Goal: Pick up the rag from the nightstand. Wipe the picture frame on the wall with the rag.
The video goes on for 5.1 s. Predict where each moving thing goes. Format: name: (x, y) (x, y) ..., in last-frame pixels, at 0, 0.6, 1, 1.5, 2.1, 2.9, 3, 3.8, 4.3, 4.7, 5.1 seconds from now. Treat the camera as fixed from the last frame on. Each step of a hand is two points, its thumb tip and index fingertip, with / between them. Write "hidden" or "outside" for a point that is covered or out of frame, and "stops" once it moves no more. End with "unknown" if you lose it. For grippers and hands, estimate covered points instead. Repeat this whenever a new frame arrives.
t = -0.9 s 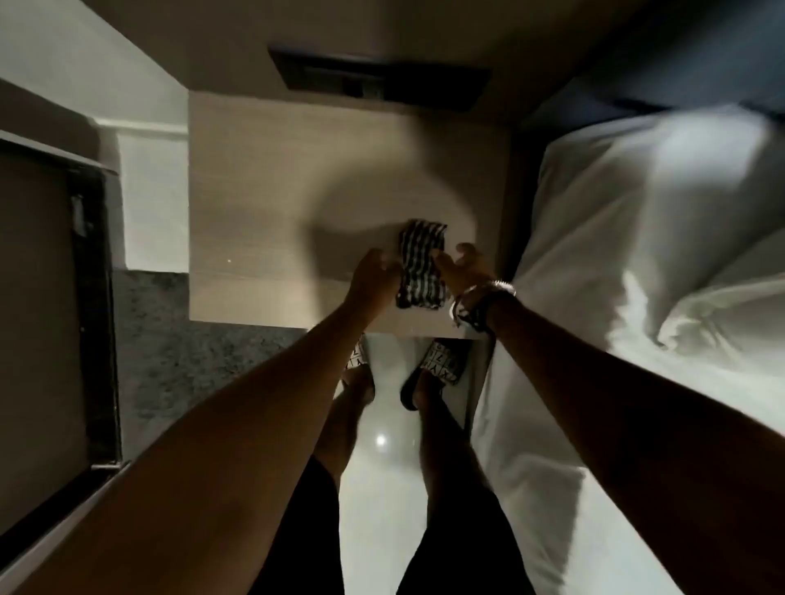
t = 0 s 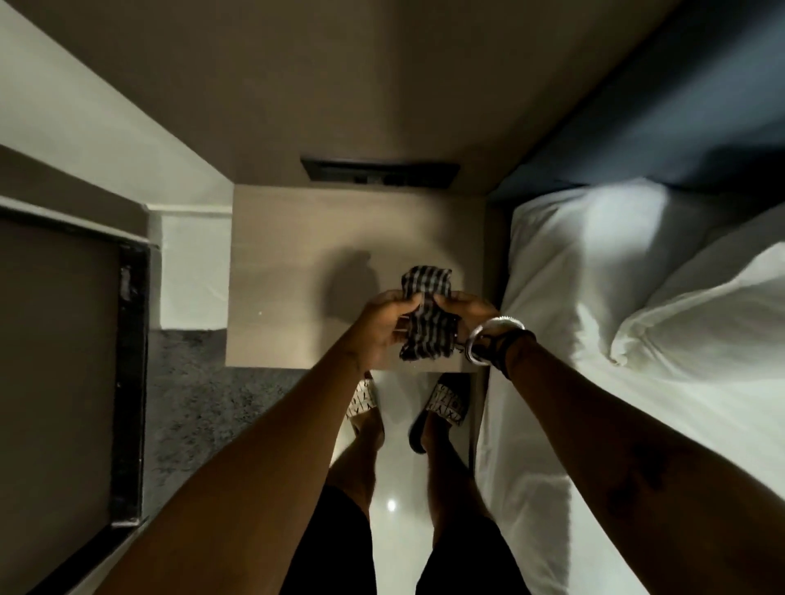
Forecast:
black and white checkered rag: (428, 313) outside hidden hidden hidden hidden hidden hidden hidden hidden hidden

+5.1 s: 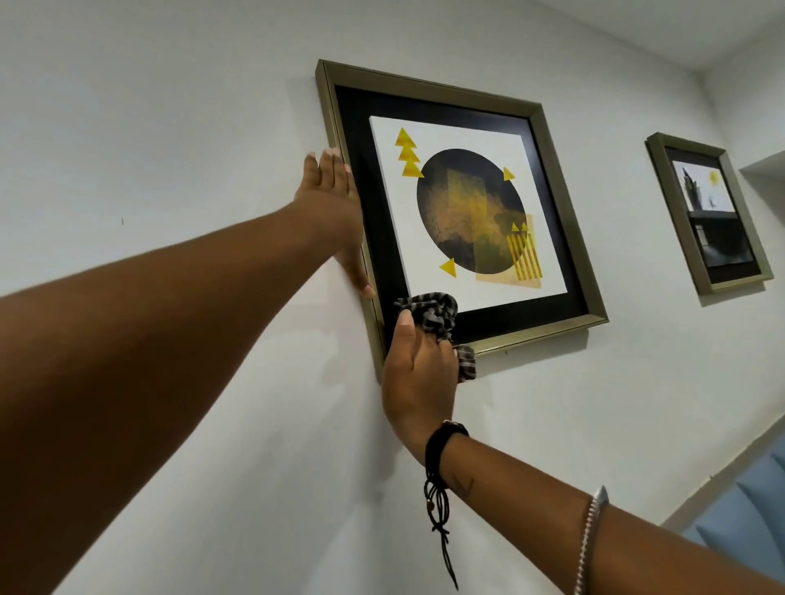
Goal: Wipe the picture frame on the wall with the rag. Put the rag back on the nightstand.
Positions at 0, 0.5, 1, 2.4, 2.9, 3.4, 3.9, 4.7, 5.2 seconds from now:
black and white checkered rag: (435, 321) (390, 271) (361, 144) (543, 305) (512, 312) (420, 350) outside hidden hidden
left hand: (372, 291)/(348, 166) (354, 272)/(341, 166) (360, 257)/(346, 163) (359, 275)/(343, 169) (363, 275)/(343, 169) (333, 286)/(314, 272) (147, 571)/outside unknown
right hand: (410, 318)/(391, 348) (392, 266)/(368, 272) (361, 139)/(345, 170) (537, 313)/(528, 338) (497, 306)/(492, 350) (450, 291)/(413, 309) (208, 592)/(177, 579) unknown

